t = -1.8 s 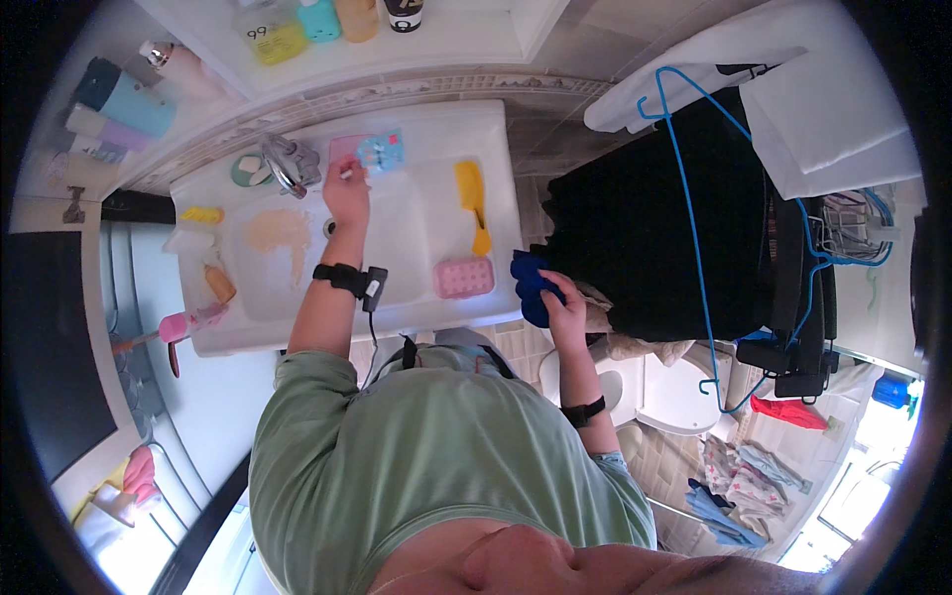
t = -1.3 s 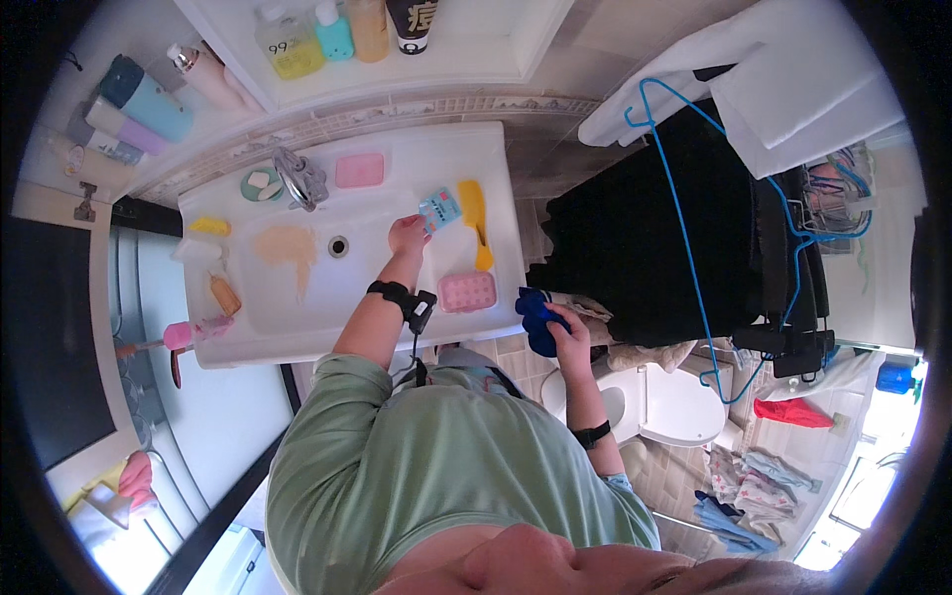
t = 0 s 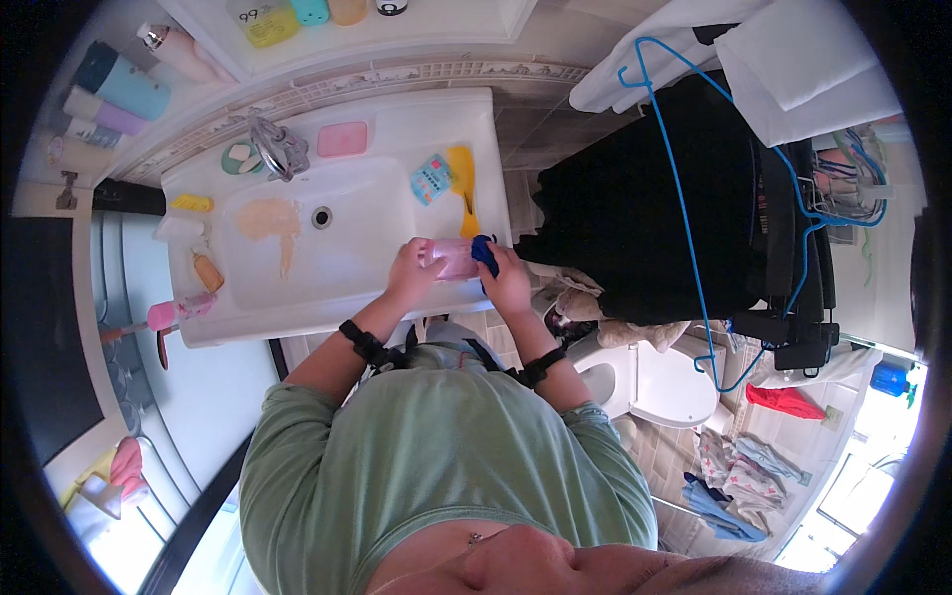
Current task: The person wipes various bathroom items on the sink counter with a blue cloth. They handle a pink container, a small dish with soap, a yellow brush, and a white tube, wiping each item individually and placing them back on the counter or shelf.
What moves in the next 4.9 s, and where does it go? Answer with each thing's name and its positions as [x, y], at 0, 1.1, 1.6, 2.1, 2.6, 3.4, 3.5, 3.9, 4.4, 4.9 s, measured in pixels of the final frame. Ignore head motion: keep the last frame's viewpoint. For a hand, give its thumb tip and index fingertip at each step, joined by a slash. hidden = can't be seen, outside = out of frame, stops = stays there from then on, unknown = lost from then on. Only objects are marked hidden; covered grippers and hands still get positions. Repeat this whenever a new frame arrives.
dark blue cloth: [485, 254] [432, 205] [470, 224] [389, 216] [404, 191] [429, 200] [433, 212] [395, 259] [426, 267] [506, 293]
pink dotted soap box lid: [451, 259] [416, 233] [397, 207] [366, 219] [382, 227] [394, 232] [395, 225] [426, 218] [435, 214] [436, 223]
left hand: [443, 259]/[429, 242] [396, 201]/[430, 204] [365, 190]/[388, 192] [366, 176]/[408, 178] [371, 185]/[408, 187] [382, 198]/[411, 192] [387, 200]/[413, 189] [409, 204]/[425, 193] [422, 192]/[437, 199] [439, 240]/[434, 206]
right hand: [481, 266]/[490, 243] [442, 236]/[434, 209] [474, 229]/[469, 207] [394, 234]/[397, 215] [401, 228]/[403, 219] [432, 233]/[435, 228] [434, 242]/[436, 237] [407, 271]/[403, 264] [436, 268]/[427, 253] [519, 291]/[518, 277]

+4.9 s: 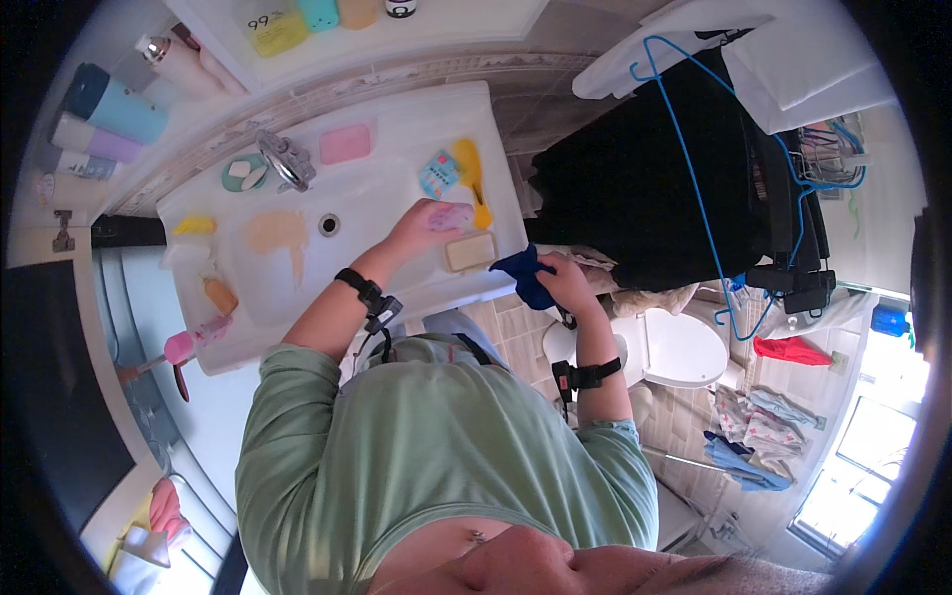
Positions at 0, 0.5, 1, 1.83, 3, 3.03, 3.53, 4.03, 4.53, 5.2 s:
dark blue cloth: [527, 277] [552, 295] [550, 282] [479, 183] [490, 191] [480, 197] [503, 211] [501, 197] [517, 187] [539, 250]
white soap box base with soap bar: [470, 251] [470, 251] [474, 251] [435, 215] [417, 186] [419, 187] [403, 183] [426, 187] [448, 227] [465, 254]
left hand: [456, 233]/[446, 200] [465, 230]/[472, 199] [463, 280]/[463, 232] [428, 256]/[423, 189] [421, 229]/[402, 158] [423, 230]/[405, 158] [408, 226]/[389, 151] [430, 235]/[418, 160] [431, 274]/[439, 183] [435, 295]/[464, 199]
right hand: [539, 273]/[535, 260] [562, 294]/[560, 281] [562, 284]/[557, 270] [483, 191]/[481, 181] [493, 231]/[497, 201] [483, 235]/[484, 201] [533, 218]/[531, 194] [506, 230]/[496, 200] [521, 186]/[500, 161] [526, 185]/[495, 197]

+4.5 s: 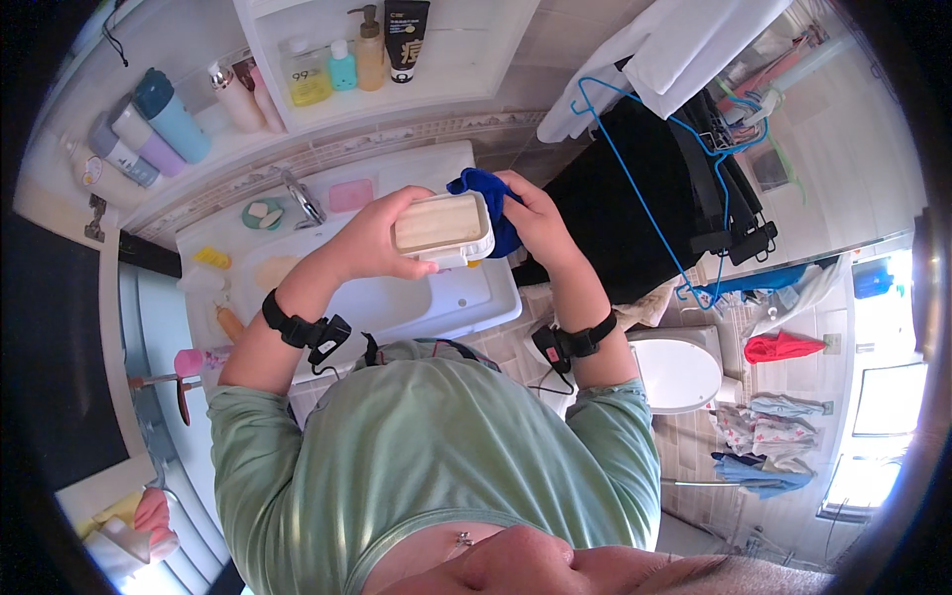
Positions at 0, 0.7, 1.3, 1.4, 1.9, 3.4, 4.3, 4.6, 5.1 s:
dark blue cloth: [492, 205] [515, 256] [452, 249] [452, 259] [453, 231] [461, 196] [463, 251] [458, 263] [470, 244]
white soap box base with soap bar: [442, 229] [456, 248] [430, 196] [423, 202] [409, 218] [430, 243] [425, 230] [417, 231] [429, 261]
left hand: [429, 271]/[433, 203] [433, 288]/[453, 212] [387, 169]/[419, 167] [378, 170]/[410, 174] [374, 177]/[407, 185] [404, 189]/[431, 203] [387, 196]/[415, 206] [385, 199]/[402, 208] [411, 220]/[425, 233]
right hand: [496, 204]/[479, 187] [500, 204]/[477, 218] [464, 194]/[445, 206] [454, 209]/[444, 218] [454, 228]/[449, 207] [461, 219]/[458, 195] [464, 212]/[461, 212] [461, 234]/[461, 224] [464, 229]/[455, 218]

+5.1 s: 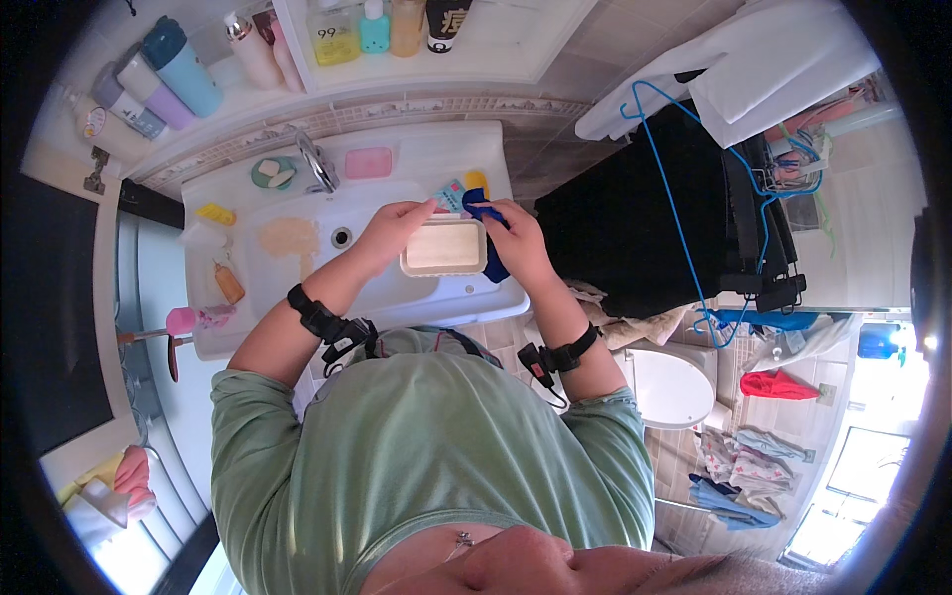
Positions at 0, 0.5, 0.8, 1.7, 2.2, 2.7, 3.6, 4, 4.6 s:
dark blue cloth: [489, 235] [504, 244] [487, 228] [487, 270] [469, 260] [465, 262] [464, 254] [457, 225] [488, 274]
white soap box base with soap bar: [443, 247] [435, 240] [439, 232] [435, 264] [428, 225] [429, 239] [422, 248] [422, 237] [415, 217]
left hand: [430, 200]/[443, 215] [420, 199]/[430, 216] [419, 189]/[432, 203] [440, 214]/[441, 228] [392, 191]/[426, 199] [403, 196]/[420, 215] [407, 195]/[432, 216] [405, 185]/[426, 206] [388, 169]/[417, 186]
right hand: [485, 219]/[478, 205] [499, 231]/[491, 211] [489, 235]/[479, 204] [471, 250]/[464, 237] [464, 233]/[464, 222] [459, 230]/[453, 220] [460, 229]/[454, 214] [462, 249]/[446, 224] [497, 258]/[486, 238]

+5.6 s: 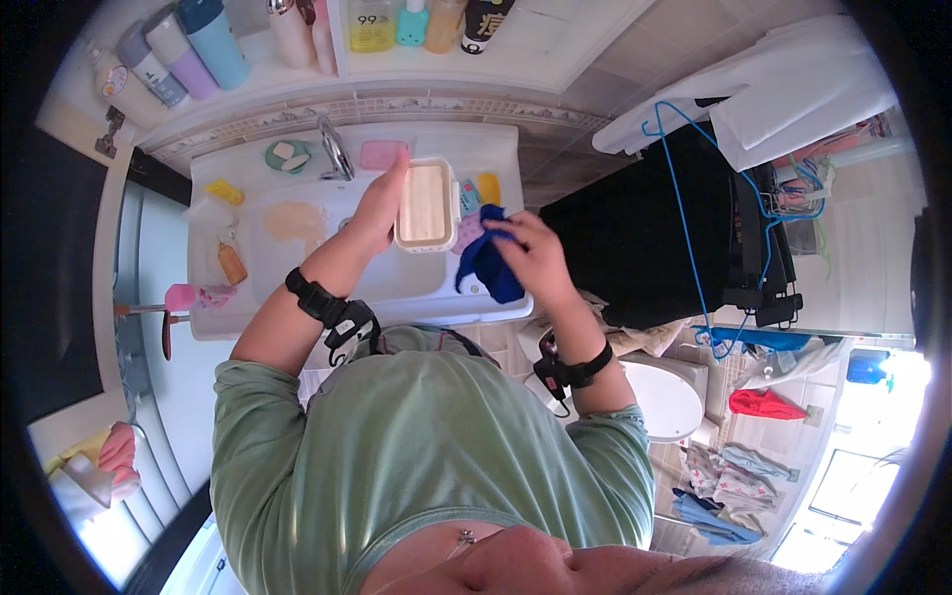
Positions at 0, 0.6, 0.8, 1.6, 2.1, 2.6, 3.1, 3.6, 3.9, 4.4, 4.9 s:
dark blue cloth: [491, 262] [471, 271] [509, 297] [492, 276] [493, 267] [481, 284] [462, 279] [476, 280] [474, 291] [484, 273] [481, 277]
pink dotted soap box lid: [469, 232] [469, 232] [469, 232] [464, 229] [466, 219] [454, 213] [431, 216] [411, 221] [418, 227] [435, 249] [434, 259]
white soap box base with soap bar: [425, 205] [427, 206] [411, 210] [395, 266] [393, 266] [432, 231] [431, 250] [443, 239] [445, 237] hidden hidden
left hand: [403, 155]/[433, 175] [400, 164]/[421, 179] [383, 173]/[402, 185] [368, 233]/[392, 243] [361, 239]/[391, 244] [404, 213]/[435, 216] [416, 219]/[434, 215] [396, 221]/[417, 214] [400, 221]/[423, 218] [429, 240]/[444, 243] [420, 230]/[449, 249]
right hand: [499, 239]/[490, 224] [476, 248]/[465, 244] [507, 278]/[497, 274] [482, 248]/[481, 212] [476, 256]/[501, 226] [456, 258]/[494, 233] [435, 257]/[475, 226] [451, 253]/[473, 222] [448, 257]/[461, 237] [453, 270]/[461, 218] [457, 264]/[460, 242]

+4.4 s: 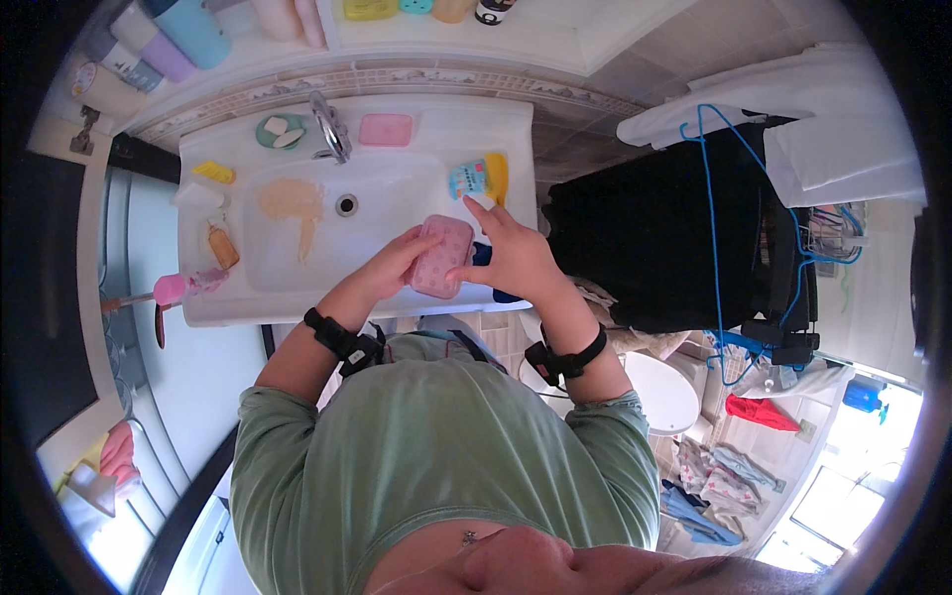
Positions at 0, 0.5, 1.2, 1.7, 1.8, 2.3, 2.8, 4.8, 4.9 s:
dark blue cloth: [492, 272] [488, 273] [488, 278] [484, 281] [488, 278] [494, 284] [501, 266] [548, 228] [543, 245]
pink dotted soap box lid: [440, 256] [439, 262] [459, 198] [437, 199] [436, 198] [434, 206] [497, 197] [546, 31] [547, 30]
white soap box base with soap bar: hidden hidden [434, 212] hidden hidden hidden hidden [545, 58] [546, 56]
left hand: [434, 230]/[450, 231] [423, 217]/[455, 238] [414, 188]/[448, 181] [427, 191]/[438, 180] [424, 188]/[439, 179] [423, 193]/[438, 186] [464, 186]/[478, 182] [535, 25]/[524, 34] [537, 22]/[523, 31]
right hand: [459, 268]/[470, 210] [463, 257]/[467, 232] [476, 235]/[462, 247] [457, 232]/[452, 256] [462, 228]/[457, 252] [471, 236]/[477, 251] [519, 212]/[501, 208] [576, 158]/[543, 165] [568, 170]/[536, 178]

